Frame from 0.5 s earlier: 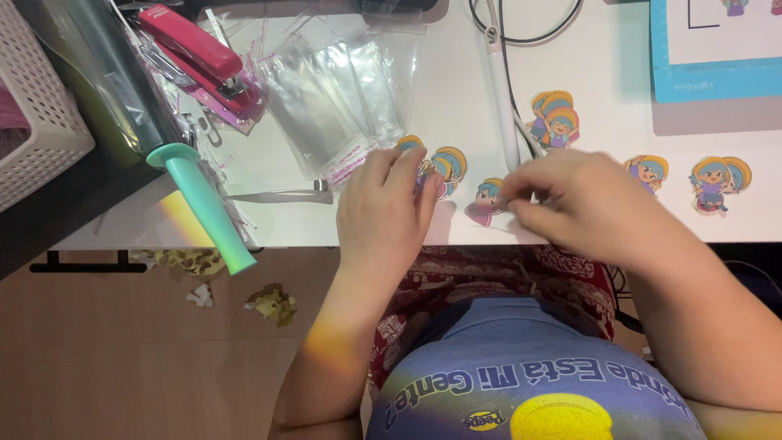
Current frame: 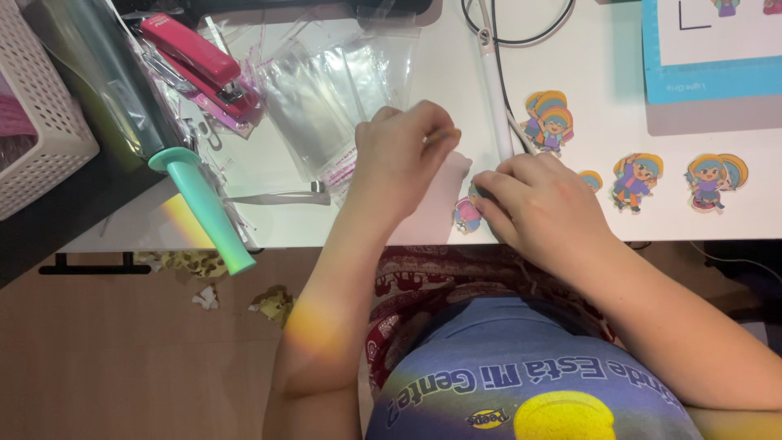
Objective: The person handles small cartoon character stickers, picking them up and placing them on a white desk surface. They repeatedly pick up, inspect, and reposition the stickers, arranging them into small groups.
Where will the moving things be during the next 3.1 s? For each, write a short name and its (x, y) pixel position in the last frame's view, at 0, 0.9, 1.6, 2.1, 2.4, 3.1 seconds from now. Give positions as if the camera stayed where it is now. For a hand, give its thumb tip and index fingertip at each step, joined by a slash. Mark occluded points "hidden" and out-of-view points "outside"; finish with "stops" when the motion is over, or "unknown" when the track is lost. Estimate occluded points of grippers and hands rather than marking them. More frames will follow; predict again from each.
large blue-haired girl sticker in pink dress: (442, 137) (434, 132) (440, 94) (423, 106) stops
large blue-haired girl sticker with orange hat: hidden (494, 135) (562, 117) (457, 86) (457, 78) (455, 104)
small blue-haired girl sticker in pink dress: hidden (477, 157) (536, 134) (428, 101) (443, 92) (428, 89)
left hand: (453, 145)/(447, 134) (425, 120)/(425, 110) (437, 75)/(426, 93) (453, 96)/(432, 75) (441, 94)/(429, 100) (422, 89)/(413, 87)
right hand: (485, 197)/(483, 178) (495, 153)/(508, 112) (559, 134)/(574, 87) (467, 97)/(454, 83) (454, 92)/(455, 72) (458, 111)/(453, 73)

